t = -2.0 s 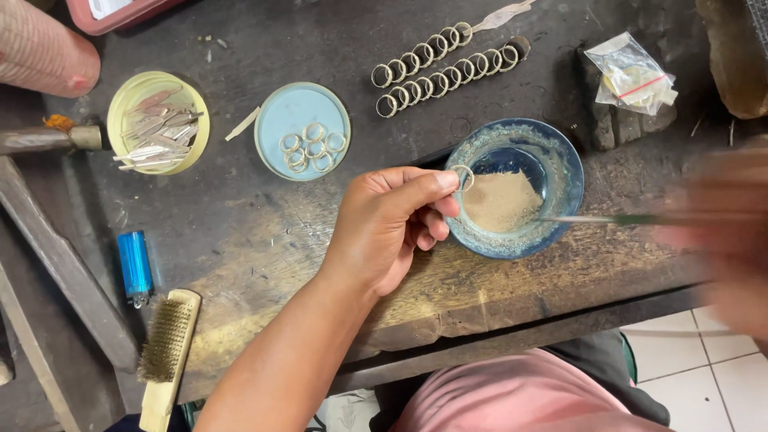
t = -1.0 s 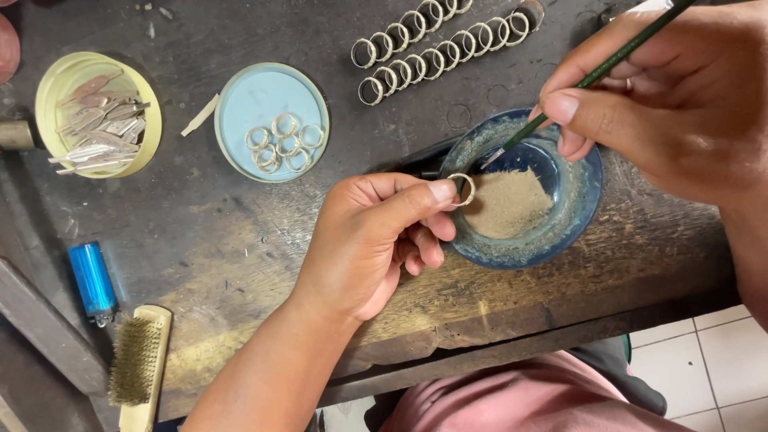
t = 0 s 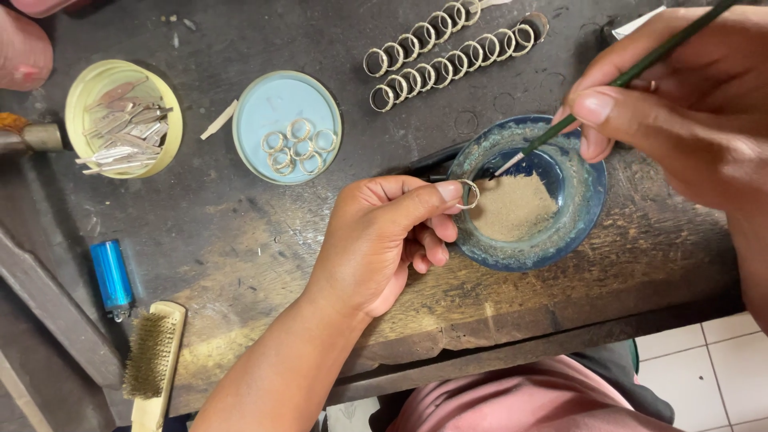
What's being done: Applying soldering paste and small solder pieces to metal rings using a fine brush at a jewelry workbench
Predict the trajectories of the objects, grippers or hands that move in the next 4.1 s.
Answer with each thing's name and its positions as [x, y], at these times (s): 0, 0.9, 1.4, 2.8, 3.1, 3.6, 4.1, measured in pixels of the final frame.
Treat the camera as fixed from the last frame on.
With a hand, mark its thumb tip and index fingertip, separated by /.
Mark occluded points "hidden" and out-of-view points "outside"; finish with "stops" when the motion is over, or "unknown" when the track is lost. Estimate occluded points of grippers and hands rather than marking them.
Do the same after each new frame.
silver ring: [464, 194] [466, 196] [466, 195] [453, 188] stops
fine green paintbrush: [643, 66] [669, 179] [661, 184] [672, 68] [651, 72] [672, 80] [700, 181]
left hand: [456, 188]/[451, 216] [452, 183]/[454, 211] [452, 183]/[456, 211] [452, 197]/[474, 201] stops
right hand: [577, 95]/[569, 95] [574, 184]/[572, 165] [572, 189]/[568, 168] [590, 101]/[576, 95] [553, 109]/[557, 114] [572, 119]/[569, 110] [585, 188]/[586, 158]

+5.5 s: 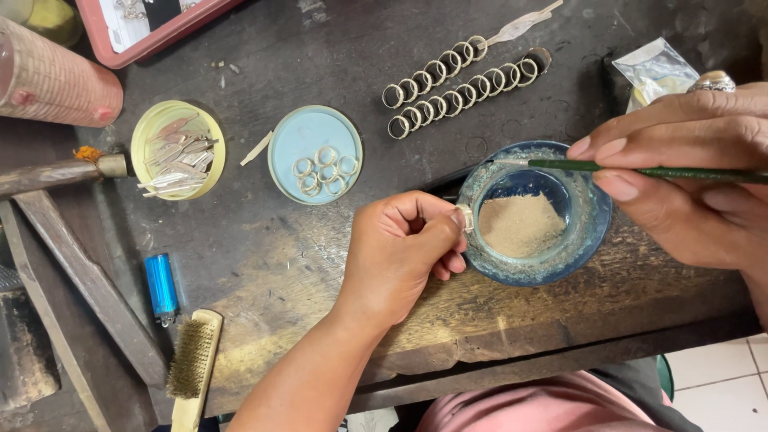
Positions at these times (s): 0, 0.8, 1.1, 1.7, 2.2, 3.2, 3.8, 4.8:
silver ring: [464, 218] [467, 221] [468, 223] [471, 225] [470, 224] [471, 216] [480, 228] [503, 233]
fine green paintbrush: [684, 173] [700, 180] [697, 182] [711, 191] [721, 200] outside [665, 163] [552, 164]
left hand: [459, 215]/[463, 232] [466, 218]/[464, 232] [466, 221]/[466, 233] [468, 223]/[467, 235] [467, 222]/[466, 234] [467, 221]/[464, 233] [481, 249]/[473, 236] [511, 256]/[504, 251]
right hand: [602, 175]/[601, 150] [608, 166]/[614, 147] [608, 167]/[609, 149] [606, 165]/[611, 150] [603, 176]/[607, 167] [759, 153]/[695, 160] [634, 174]/[599, 190] [534, 238]/[521, 246]

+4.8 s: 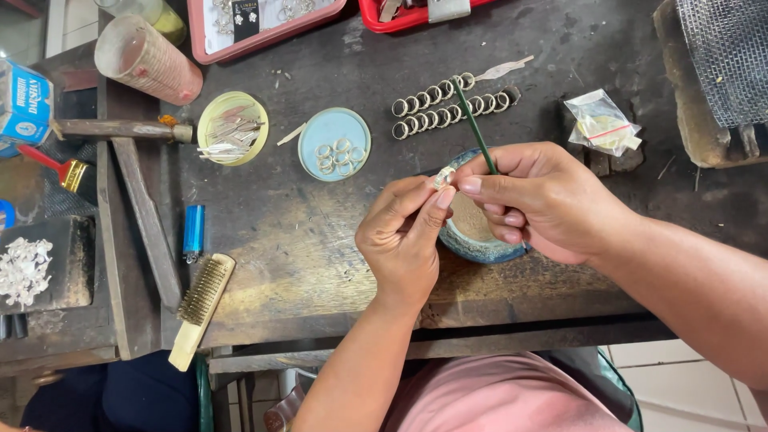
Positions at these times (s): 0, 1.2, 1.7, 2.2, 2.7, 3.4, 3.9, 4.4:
silver ring: [443, 179] [472, 212] [464, 221] [459, 213] [459, 193] [439, 189] stops
fine green paintbrush: [478, 134] [498, 173] [515, 182] [530, 148] [554, 117] [571, 111] [558, 137] [557, 141]
left hand: [447, 196]/[441, 189] [458, 216]/[462, 185] [462, 221]/[455, 191] [456, 209]/[455, 202] [454, 200]/[450, 194] [440, 193]/[443, 183] stops
right hand: [464, 185]/[456, 193] [469, 208]/[462, 210] [480, 200]/[469, 192] [491, 169]/[488, 164] [521, 126]/[496, 129] [525, 133]/[508, 151] [527, 175]/[520, 172] [526, 181]/[527, 178]

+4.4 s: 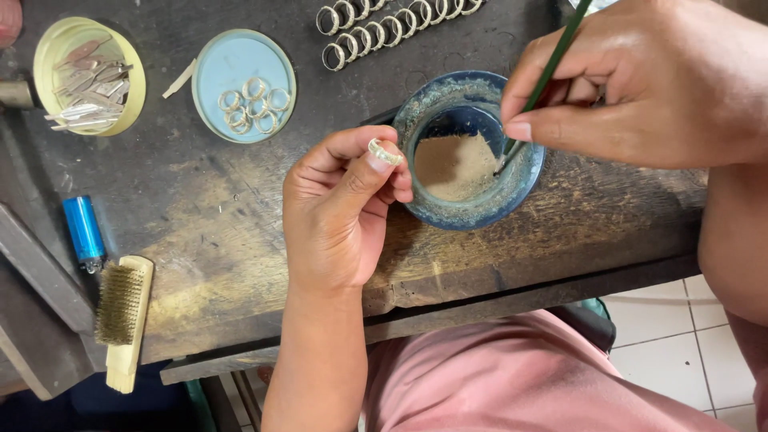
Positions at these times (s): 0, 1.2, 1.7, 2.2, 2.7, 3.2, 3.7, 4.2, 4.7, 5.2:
silver ring: [385, 151] [381, 134] [398, 155] [406, 165] [406, 165] [405, 166] [402, 165] [392, 178] stops
fine green paintbrush: [556, 59] [544, 31] [554, 8] [555, 14] [554, 12] [551, 15] [575, 107] [564, 146] [550, 157] [547, 163]
left hand: [388, 154]/[390, 138] [375, 139]/[372, 129] [396, 162]/[391, 152] [402, 173]/[399, 167] [403, 177]/[399, 175] [399, 178]/[400, 169] [393, 173]/[395, 162] [385, 169]/[391, 160] stops
right hand: [511, 126]/[512, 121] [487, 70]/[478, 59] [495, 58]/[496, 65] [497, 58]/[500, 59] [493, 55]/[497, 59] [496, 58]/[494, 63] [529, 130]/[521, 110] [506, 165]/[498, 143] [489, 170]/[483, 150] [487, 174]/[480, 160]

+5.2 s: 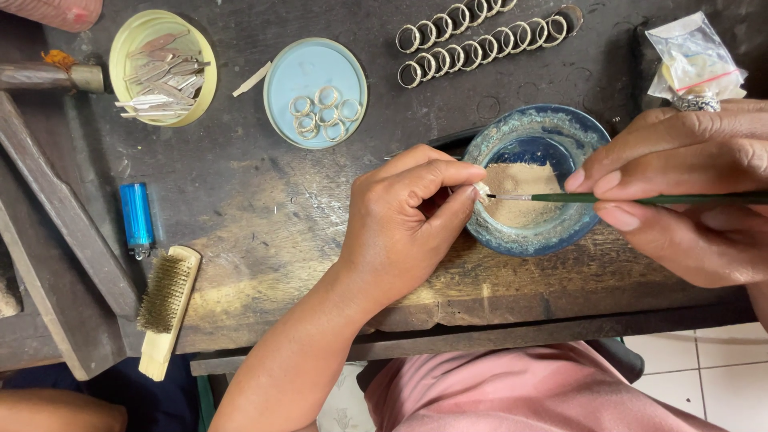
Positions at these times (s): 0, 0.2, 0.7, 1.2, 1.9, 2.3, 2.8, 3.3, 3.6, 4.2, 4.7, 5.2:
silver ring: [482, 192] [481, 191] [484, 191] [477, 189] [485, 187] [487, 187] [486, 191] [486, 192] [486, 192] [488, 194] [494, 204] [493, 203]
fine green paintbrush: [682, 198] [683, 198] [692, 201] [767, 164] [677, 69] [674, 74] [708, 114] [689, 183] [689, 186] [706, 161] [676, 71] [691, 81]
left hand: [472, 182]/[485, 173] [473, 182]/[485, 173] [474, 182]/[486, 172] [464, 180]/[478, 170] [471, 179]/[487, 169] [473, 180]/[485, 170] [478, 183]/[487, 173] [478, 186]/[491, 173] [480, 184]/[489, 171] [480, 188]/[491, 177] [490, 197]/[494, 191] [488, 196]/[492, 190]
right hand: [603, 202]/[600, 187] [607, 200]/[607, 186] [618, 204]/[610, 190] [747, 160]/[686, 163] [617, 94]/[613, 95] [618, 98]/[610, 97] [657, 126]/[639, 161] [617, 193]/[609, 172] [624, 199]/[611, 178] [641, 172]/[618, 161] [604, 95]/[607, 102] [625, 107]/[616, 118]

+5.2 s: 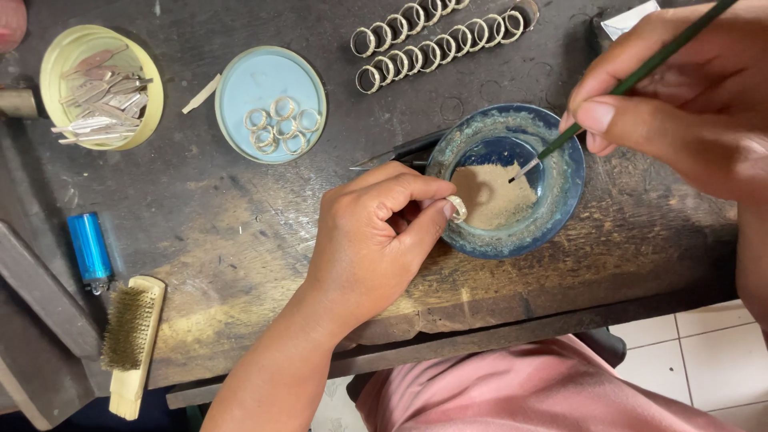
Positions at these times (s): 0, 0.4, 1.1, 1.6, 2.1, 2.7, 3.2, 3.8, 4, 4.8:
silver ring: [456, 209] [453, 206] [454, 206] [455, 207] [455, 208] [455, 210] [458, 215] [451, 250] [450, 246] [461, 244]
fine green paintbrush: [642, 73] [646, 183] [639, 189] [643, 201] [640, 197] [678, 142] [629, 103] [767, 177] [730, 184] outside
left hand: [451, 203]/[454, 196] [448, 201]/[453, 191] [450, 201]/[453, 194] [452, 200]/[456, 192] [453, 202]/[458, 189] [453, 202]/[460, 188] [458, 211]/[458, 205] [445, 254]/[445, 248] [447, 250]/[444, 243] [454, 247]/[455, 236]
right hand: [579, 104]/[571, 115] [590, 199]/[568, 178] [585, 203]/[567, 179] [575, 211]/[559, 191] [585, 205]/[568, 188] [568, 196]/[558, 187] [553, 180]/[552, 171] [657, 181]/[658, 190] [631, 188]/[637, 192] [695, 250]/[688, 245]

